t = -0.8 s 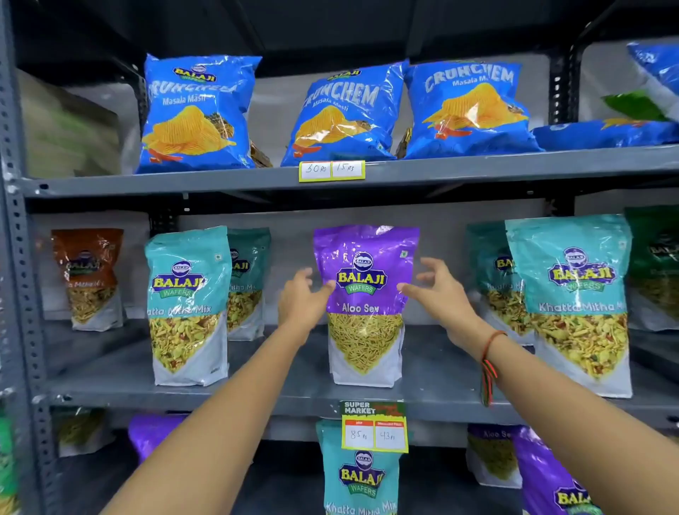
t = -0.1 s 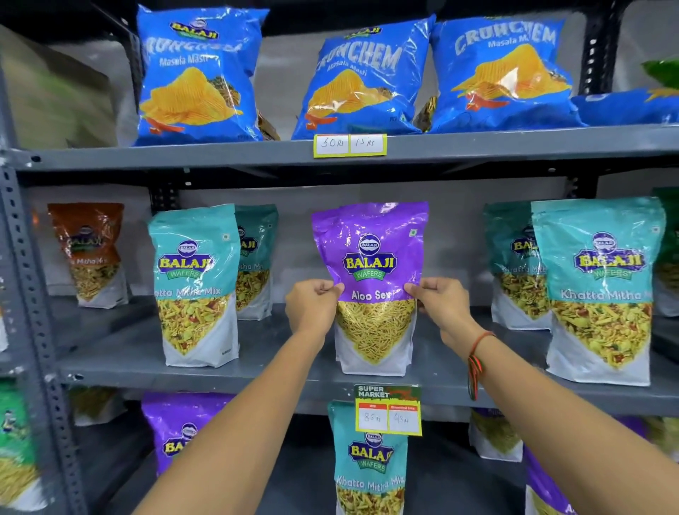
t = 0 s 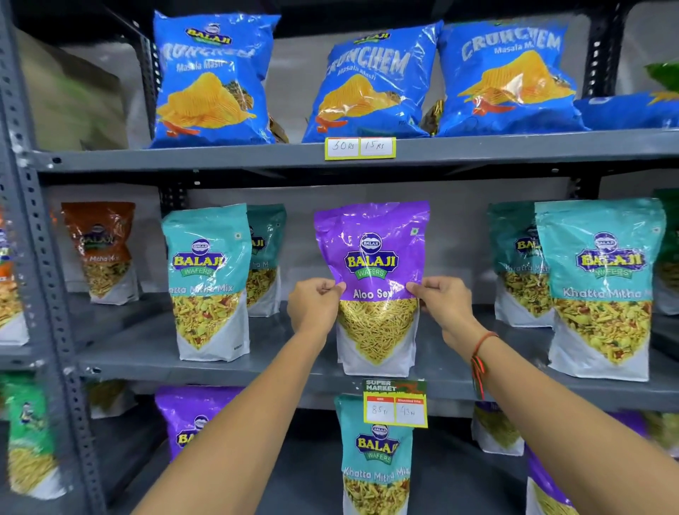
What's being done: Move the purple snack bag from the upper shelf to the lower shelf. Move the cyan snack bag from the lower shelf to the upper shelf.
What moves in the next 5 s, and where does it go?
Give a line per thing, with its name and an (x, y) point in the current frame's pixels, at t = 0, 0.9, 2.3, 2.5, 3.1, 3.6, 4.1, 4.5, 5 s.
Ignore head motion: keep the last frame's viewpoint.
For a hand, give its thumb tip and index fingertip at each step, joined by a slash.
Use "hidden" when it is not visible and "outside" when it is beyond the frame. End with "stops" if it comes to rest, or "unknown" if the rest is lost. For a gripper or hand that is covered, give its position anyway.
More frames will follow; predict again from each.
purple Balaji Aloo Sev snack bag: (375, 287) (271, 454) (281, 457) stops
cyan Balaji Khatta Mitha Mix snack bag: (377, 463) (377, 463) (377, 463) (377, 463) (376, 469) outside (370, 383) (377, 285) (380, 291)
left hand: (343, 281)/(340, 286) (232, 454)/(233, 461) (315, 466)/(311, 462) (343, 466)/(335, 458) (349, 454)/(347, 466) outside (315, 364)/(317, 376) (333, 261)/(336, 273) (343, 268)/(348, 272)
right hand: (407, 284)/(409, 294) (312, 448)/(311, 467) (371, 486)/(374, 480) (410, 476)/(416, 470) (404, 458)/(407, 477) outside (408, 370)/(437, 413) (412, 265)/(426, 296) (410, 274)/(405, 290)

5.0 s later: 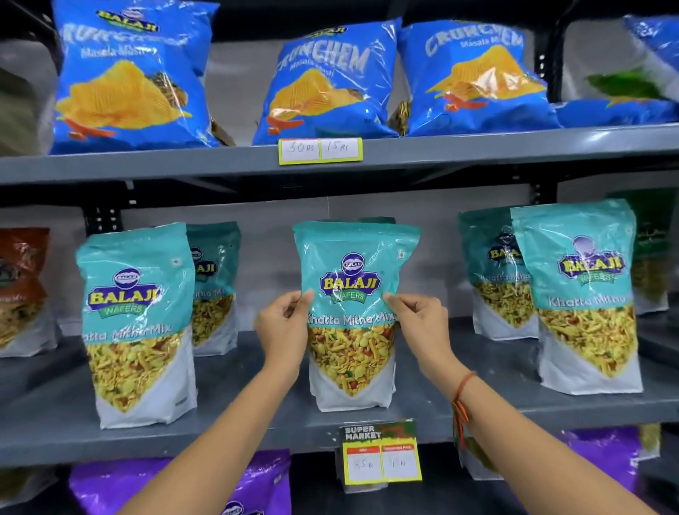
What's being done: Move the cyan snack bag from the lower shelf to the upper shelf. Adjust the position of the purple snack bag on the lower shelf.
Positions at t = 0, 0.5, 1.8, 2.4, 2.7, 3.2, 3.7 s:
purple Balaji Aloo Sev snack bag: (260, 497) (260, 497) (260, 497) (260, 497) (260, 497) outside outside
cyan Balaji Khatta Mitha Mix snack bag: (353, 314) (353, 313) (371, 304) (376, 300) stops
left hand: (309, 293)/(315, 297) (329, 349)/(305, 321) (337, 389)/(310, 350) outside/(188, 514) outside outside outside
right hand: (387, 294)/(382, 312) (372, 339)/(384, 318) (378, 388)/(403, 334) outside/(297, 511) outside outside outside

